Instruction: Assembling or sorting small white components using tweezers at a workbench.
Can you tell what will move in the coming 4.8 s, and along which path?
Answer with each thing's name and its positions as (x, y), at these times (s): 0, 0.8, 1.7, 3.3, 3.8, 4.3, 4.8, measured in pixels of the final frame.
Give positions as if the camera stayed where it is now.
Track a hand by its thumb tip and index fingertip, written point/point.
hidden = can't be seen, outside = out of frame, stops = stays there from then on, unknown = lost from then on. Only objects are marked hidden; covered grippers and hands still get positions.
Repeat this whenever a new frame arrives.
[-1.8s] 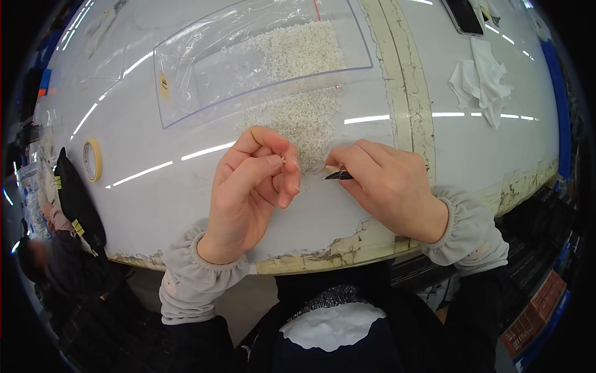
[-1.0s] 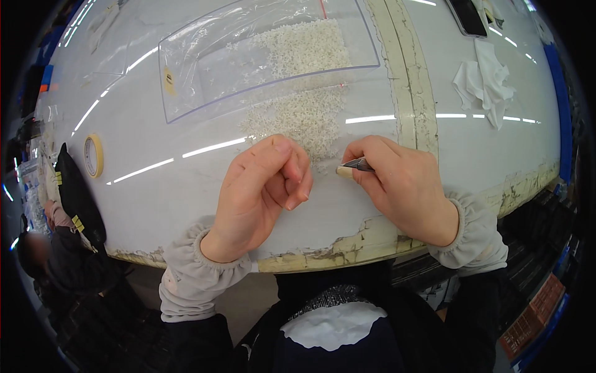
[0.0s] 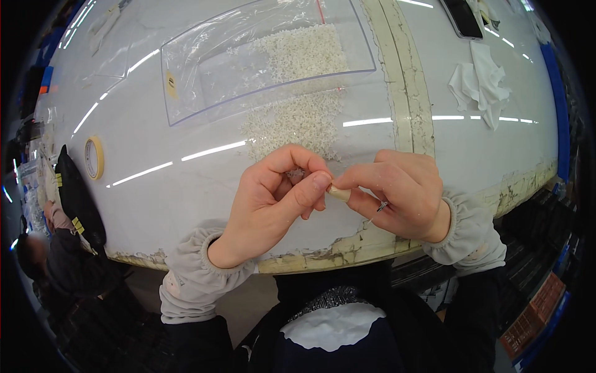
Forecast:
silver and black craft knife: (384, 204) (360, 175) (344, 179) (345, 181) (344, 185) (346, 183) (349, 184)
right hand: (349, 187)/(345, 183) (343, 182)/(350, 168) (339, 187)/(355, 179) (338, 187)/(358, 183) (339, 190)/(359, 184) (337, 187)/(356, 182) (338, 189)/(348, 178)

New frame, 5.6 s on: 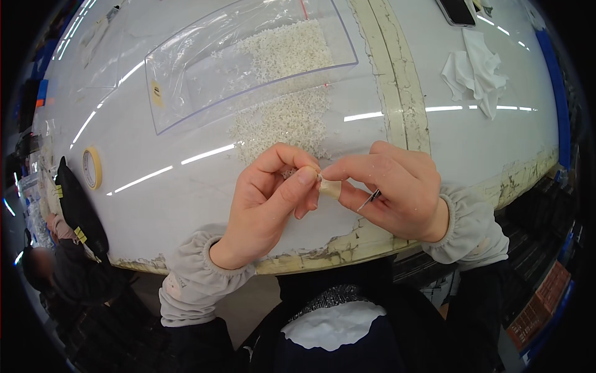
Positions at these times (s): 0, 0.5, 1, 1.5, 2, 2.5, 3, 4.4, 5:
silver and black craft knife: (374, 195) (381, 201) (339, 177) (334, 185) (335, 184) (333, 188) (333, 187) (346, 130) (407, 133)
left hand: (308, 173)/(317, 167) (315, 183)/(327, 171) (316, 181)/(319, 176) (318, 186)/(321, 181) (318, 186)/(320, 180) (319, 185)/(320, 182) (318, 185)/(320, 179) (301, 100)/(305, 72) (314, 165)/(308, 166)
right hand: (346, 188)/(332, 174) (342, 192)/(330, 179) (331, 182)/(339, 168) (332, 194)/(341, 182) (328, 190)/(350, 183) (327, 194)/(349, 186) (327, 192)/(348, 184) (346, 155)/(339, 138) (410, 153)/(402, 129)

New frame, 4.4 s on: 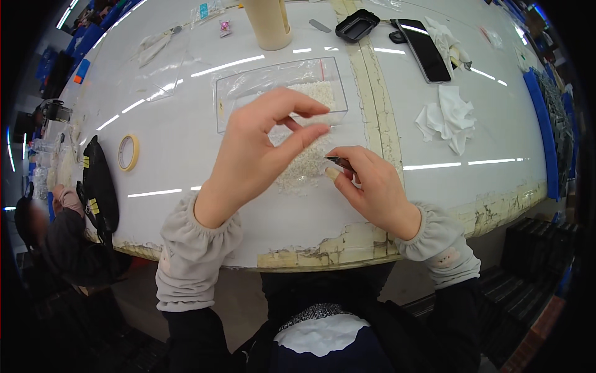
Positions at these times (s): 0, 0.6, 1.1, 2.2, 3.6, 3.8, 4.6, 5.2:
silver and black craft knife: (343, 163) (390, 169) (411, 183) (411, 183) (411, 183) (411, 183) (407, 165) (410, 163)
left hand: (314, 125)/(318, 110) (317, 171)/(313, 171) (436, 254)/(449, 251) (429, 270)/(440, 259) (296, 274)/(301, 261) (273, 245)/(292, 245) (327, 173)/(336, 164) (344, 313)/(358, 309)
right hand: (339, 173)/(335, 159) (386, 175)/(379, 157) (439, 312)/(453, 285) (437, 267)/(434, 258) (358, 267)/(363, 252) (396, 263)/(403, 249) (411, 190)/(409, 165) (405, 179)/(401, 158)

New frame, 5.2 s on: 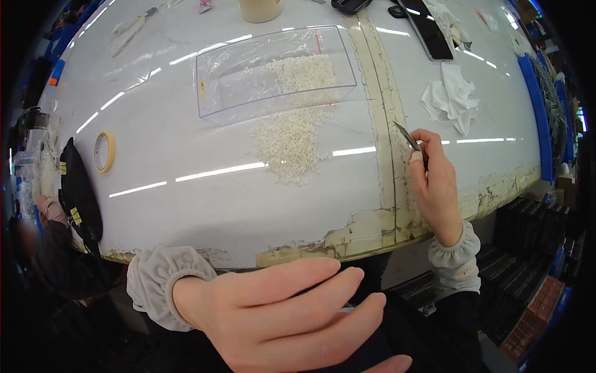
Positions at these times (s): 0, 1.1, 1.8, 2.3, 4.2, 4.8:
silver and black craft knife: (414, 145) (357, 187) (335, 176) (335, 196) (308, 205) (308, 205)
tiny white plastic part: hidden hidden hidden (295, 177) (304, 191) (303, 190)
left hand: (381, 328)/(400, 325) (301, 195)/(309, 187) (297, 188)/(304, 185) (287, 172)/(298, 173) (297, 191)/(301, 185) (297, 190)/(299, 185)
right hand: (413, 163)/(409, 140) (330, 181)/(320, 164) (314, 180)/(317, 154) (318, 187)/(312, 170) (308, 201)/(325, 193) (308, 199)/(326, 193)

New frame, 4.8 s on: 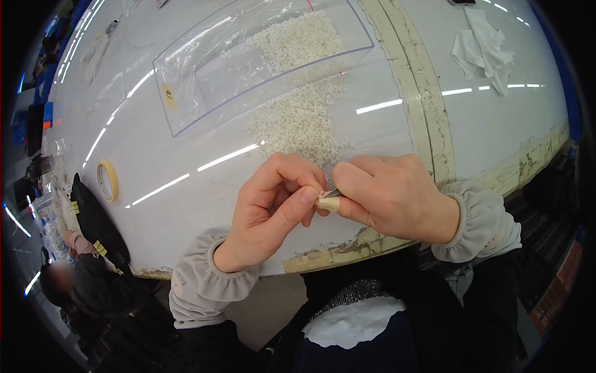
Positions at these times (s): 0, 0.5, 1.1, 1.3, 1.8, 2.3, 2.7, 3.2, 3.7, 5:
silver and black craft knife: (332, 193) (332, 190) (333, 192) (333, 191) (362, 217) (367, 209) (341, 183) (336, 181) (332, 185) (346, 177)
tiny white plastic part: (321, 195) (322, 193) (321, 196) (322, 195) (318, 187) (315, 190) (323, 190) (322, 186) stops
right hand: (330, 198)/(351, 187) (329, 198)/(351, 185) (329, 199)/(351, 187) (327, 200)/(350, 186) (347, 186)/(334, 182) (352, 191)/(329, 186) (338, 187)/(343, 175) (332, 188)/(349, 175) (333, 191)/(351, 181) (338, 184)/(338, 170)

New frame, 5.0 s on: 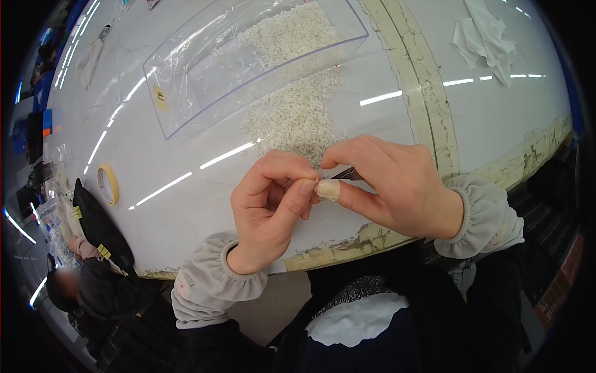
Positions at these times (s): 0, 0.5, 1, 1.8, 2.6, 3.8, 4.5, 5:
silver and black craft knife: (346, 174) (351, 185) (354, 181) (363, 142) (378, 203) (375, 205) (374, 204) (341, 172)
left hand: (312, 189)/(311, 177) (314, 189)/(316, 178) (315, 188)/(317, 176) (265, 172)/(272, 171) (318, 191)/(323, 179) (313, 186)/(319, 180) (317, 190)/(319, 179) (315, 184)/(320, 176)
right hand: (337, 182)/(337, 167) (355, 188)/(332, 175) (356, 186)/(336, 173) (370, 149)/(356, 137) (351, 188)/(336, 185) (355, 192)/(337, 186) (354, 188)/(331, 185) (336, 180)/(351, 166)

